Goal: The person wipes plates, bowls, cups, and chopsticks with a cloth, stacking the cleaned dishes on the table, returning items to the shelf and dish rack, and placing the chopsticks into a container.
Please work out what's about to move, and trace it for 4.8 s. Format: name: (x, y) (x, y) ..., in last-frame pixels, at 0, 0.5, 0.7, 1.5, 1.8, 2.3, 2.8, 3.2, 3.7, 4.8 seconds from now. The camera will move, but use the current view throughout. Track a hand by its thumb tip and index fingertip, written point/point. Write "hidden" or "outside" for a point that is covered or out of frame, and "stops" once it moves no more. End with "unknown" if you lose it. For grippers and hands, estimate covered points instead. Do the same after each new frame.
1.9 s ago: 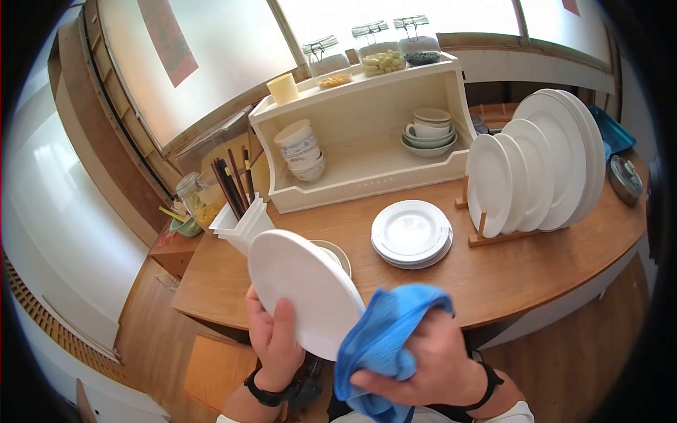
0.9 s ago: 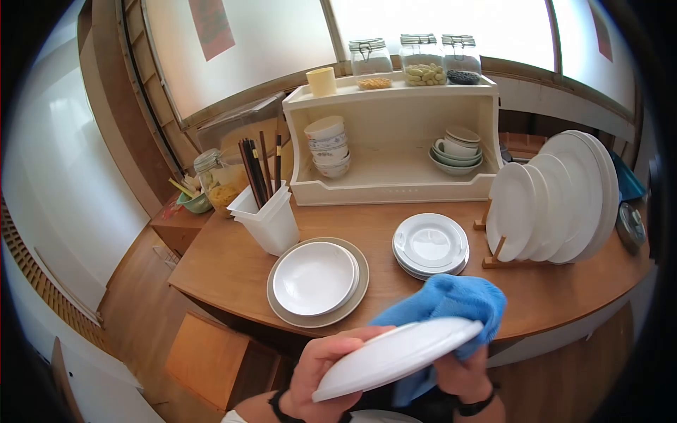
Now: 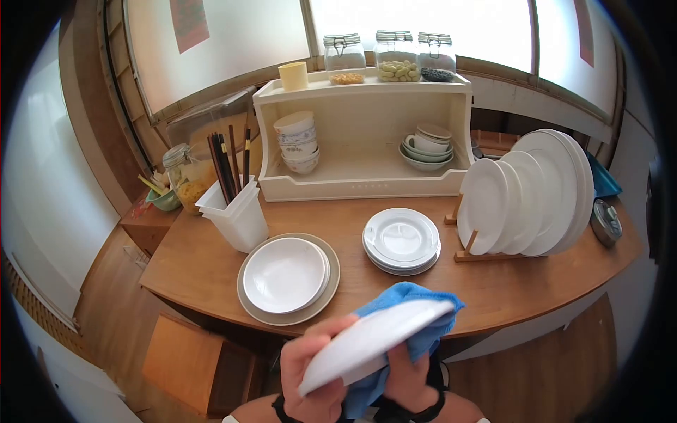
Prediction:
blue cloth: (410, 317) (416, 309) (439, 308) (426, 316) (394, 323) (512, 300) (486, 288) (486, 290) (483, 294) (451, 318)
shallow white bowl: (376, 344) (383, 345) (360, 338) (345, 321) (326, 315) (330, 257) (404, 218) (403, 224) stops
left hand: (336, 376)/(324, 329) (344, 382)/(335, 333) (343, 354)/(356, 311) (337, 359)/(322, 306) (321, 360)/(306, 305) (273, 258)/(290, 239) (384, 190)/(383, 197) (380, 204)/(378, 203) (331, 216)/(322, 209) (257, 281)/(277, 257)
right hand: (401, 336)/(396, 311) (411, 346)/(414, 306) (413, 337)/(422, 308) (420, 361)/(450, 309) (350, 360)/(356, 304) (501, 294)/(494, 287) (485, 292)/(486, 278) (485, 296)/(485, 281) (488, 303)/(488, 288) (443, 322)/(442, 305)

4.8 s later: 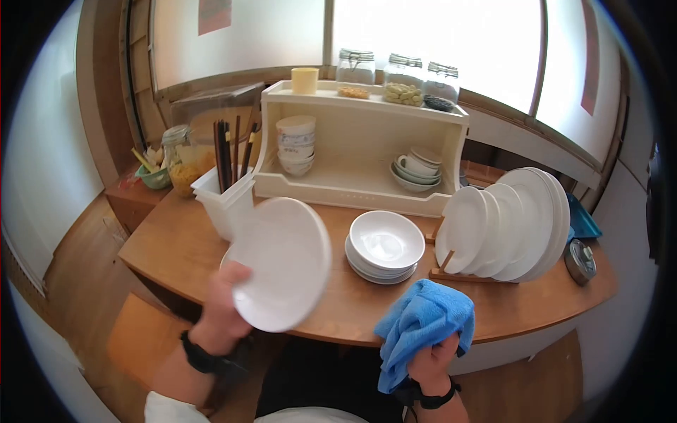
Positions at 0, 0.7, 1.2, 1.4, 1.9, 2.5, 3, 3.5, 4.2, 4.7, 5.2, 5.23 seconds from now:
blue cloth: (423, 323) (382, 334) (372, 339) (367, 349) (391, 326) (348, 349) (357, 337) (375, 320) (375, 323) (366, 340) (390, 331) (388, 333)
shallow white bowl: (278, 264) (329, 327) (315, 328) (331, 319) (328, 329) (322, 313) (310, 318) (314, 327) (314, 334) (299, 301) (326, 320) (325, 319)
left hand: (246, 266)/(267, 246) (301, 346)/(303, 307) (294, 339)/(302, 307) (296, 344)/(305, 301) (301, 345)/(310, 304) (281, 336)/(292, 302) (281, 337)/(297, 302) (288, 336)/(309, 300) (294, 340)/(301, 300) (250, 339)/(278, 304) (292, 335)/(290, 297) (292, 335)/(288, 299)
right hand: (416, 325)/(416, 310) (340, 337)/(342, 301) (330, 352)/(321, 316) (334, 354)/(332, 317) (343, 347)/(348, 310) (336, 367)/(341, 322) (329, 291)/(344, 289) (335, 280)/(356, 262) (354, 327)/(372, 284) (342, 342)/(353, 303) (365, 335)/(375, 303) (365, 335)/(376, 304)

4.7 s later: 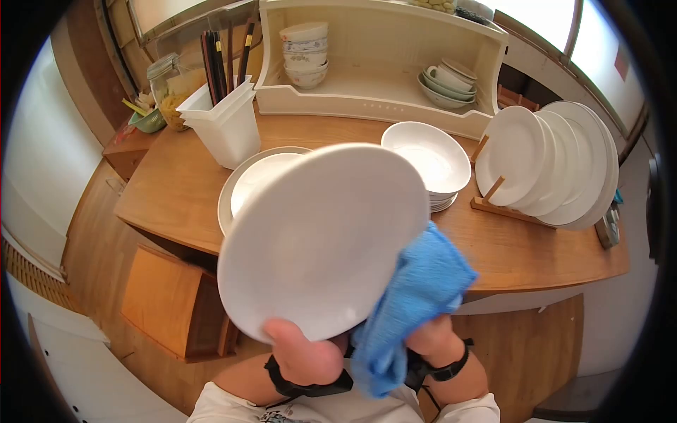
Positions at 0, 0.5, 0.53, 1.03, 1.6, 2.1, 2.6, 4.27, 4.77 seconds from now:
blue cloth: (415, 296) (443, 282) (439, 285) (469, 296) (488, 285) (485, 288) hidden (449, 302) (432, 296)
shallow white bowl: (323, 243) (365, 274) (362, 271) (423, 166) (430, 141) (424, 148) (428, 155) stops
glossy white plate: (259, 180) (259, 180) (259, 180) (259, 180) (259, 180) (259, 180) (259, 180) (366, 287) (369, 270)
left hand: (253, 314)/(292, 247) (315, 302)/(310, 240) (315, 300)/(307, 243) (364, 112)/(368, 106) (408, 110)/(409, 103) (407, 117)/(407, 111) (394, 127)/(385, 124) (313, 276)/(311, 239) (336, 303)/(365, 260)
right hand: (382, 299)/(396, 243) (411, 287)/(423, 242) (410, 286)/(424, 243) (457, 302)/(466, 273) (482, 291)/(493, 263) (474, 299)/(496, 268) unknown

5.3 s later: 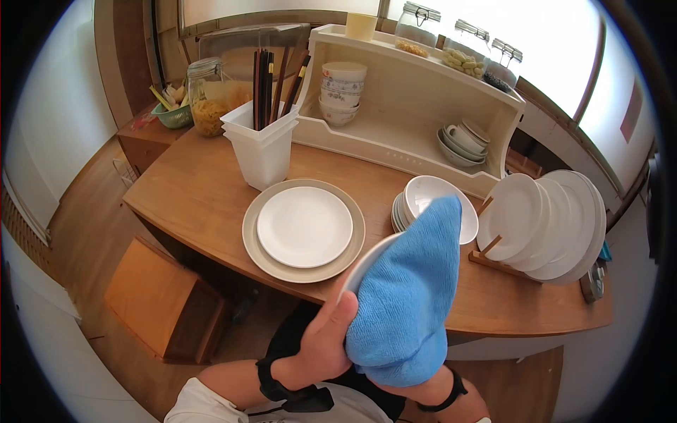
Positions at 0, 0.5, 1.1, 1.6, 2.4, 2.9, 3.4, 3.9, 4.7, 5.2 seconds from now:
blue cloth: (407, 305) (416, 270) (448, 319) (432, 346) (463, 325) (428, 338) (421, 337) (410, 346) (452, 332) (427, 336)
glossy white plate: (365, 275) (377, 293) (399, 324) (423, 335) (408, 314) (421, 311) (405, 302) (396, 300) (387, 314) (398, 252)
left hand: (344, 289)/(371, 270) (333, 300)/(369, 267) (357, 387)/(356, 307) (371, 367)/(378, 324) (371, 335)/(405, 286) (367, 349)/(377, 296) (349, 338)/(365, 287) (334, 317)/(345, 271) (324, 320)/(340, 277) (319, 218)/(349, 207)
right hand: (382, 316)/(378, 290) (403, 278)/(396, 249) (420, 331)/(437, 297) (429, 333)/(446, 300) (424, 328)/(431, 302) (396, 358)/(406, 330) (378, 352)/(393, 320) (367, 352)/(390, 322) (411, 340)/(420, 305) (402, 340)/(406, 318)

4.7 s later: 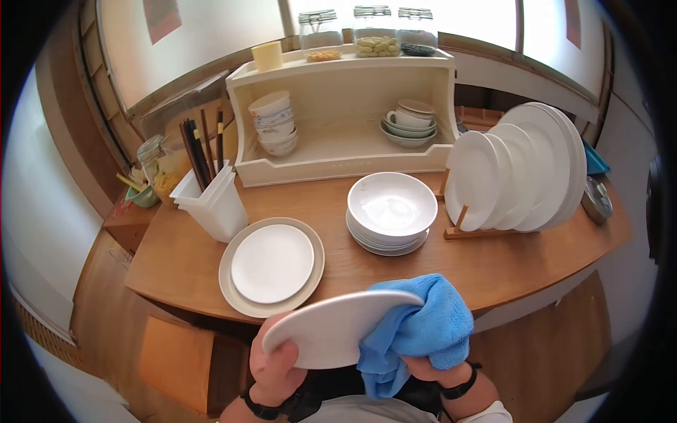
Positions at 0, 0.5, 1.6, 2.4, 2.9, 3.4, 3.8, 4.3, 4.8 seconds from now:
blue cloth: (420, 328) (413, 332) (497, 288) (471, 296) (471, 297) (467, 302) (462, 302) (410, 315) (415, 339)
glossy white plate: (336, 329) (330, 269) (396, 194) (394, 201) stops
flat matte white plate: (272, 263) (272, 263) (272, 263) (272, 263) (274, 263) (275, 263) (271, 259) (336, 319) (367, 336)
left hand: (280, 347)/(292, 305) (252, 261)/(283, 240) (356, 165)/(365, 172) (289, 223)/(283, 214) (281, 265)/(256, 233) (267, 250)/(250, 225) (241, 226)/(243, 234) (297, 313)/(291, 295) (312, 398)/(317, 354)
right hand: (376, 346)/(378, 310) (386, 343)/(385, 321) (479, 292)/(477, 266) (445, 300)/(450, 288) (451, 292)/(459, 274) (435, 305)/(450, 284) (434, 308)/(443, 286) (383, 332)/(386, 300) (381, 340)/(376, 311)

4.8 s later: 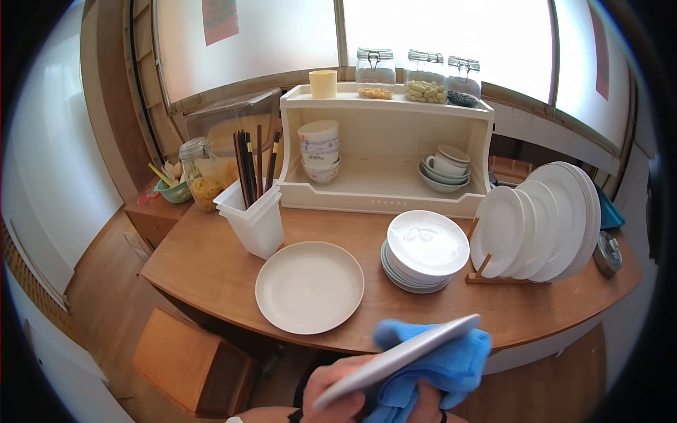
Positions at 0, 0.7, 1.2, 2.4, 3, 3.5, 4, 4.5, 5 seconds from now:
blue cloth: (439, 365) (442, 365) (442, 367) (436, 356) (377, 356) (402, 369) (425, 362) (434, 356) (437, 365)
flat matte white plate: (397, 360) (381, 357) (380, 364) (370, 331) (353, 308) (338, 339) (357, 346) (379, 345) (421, 243)
left hand: (347, 409)/(359, 370) (340, 376)/(358, 346) (337, 391)/(372, 346) (324, 344)/(343, 314) (290, 345)/(331, 320) (273, 384)/(314, 336) (301, 369)/(329, 333) (329, 343)/(342, 328) (389, 187)/(391, 204)
right hand: (411, 364)/(408, 339) (413, 368)/(408, 340) (371, 365)/(367, 339) (392, 370)/(399, 337) (371, 351)/(380, 306) (368, 375)/(379, 337) (394, 354)/(402, 329) (404, 356)/(413, 335) (408, 374)/(413, 369)

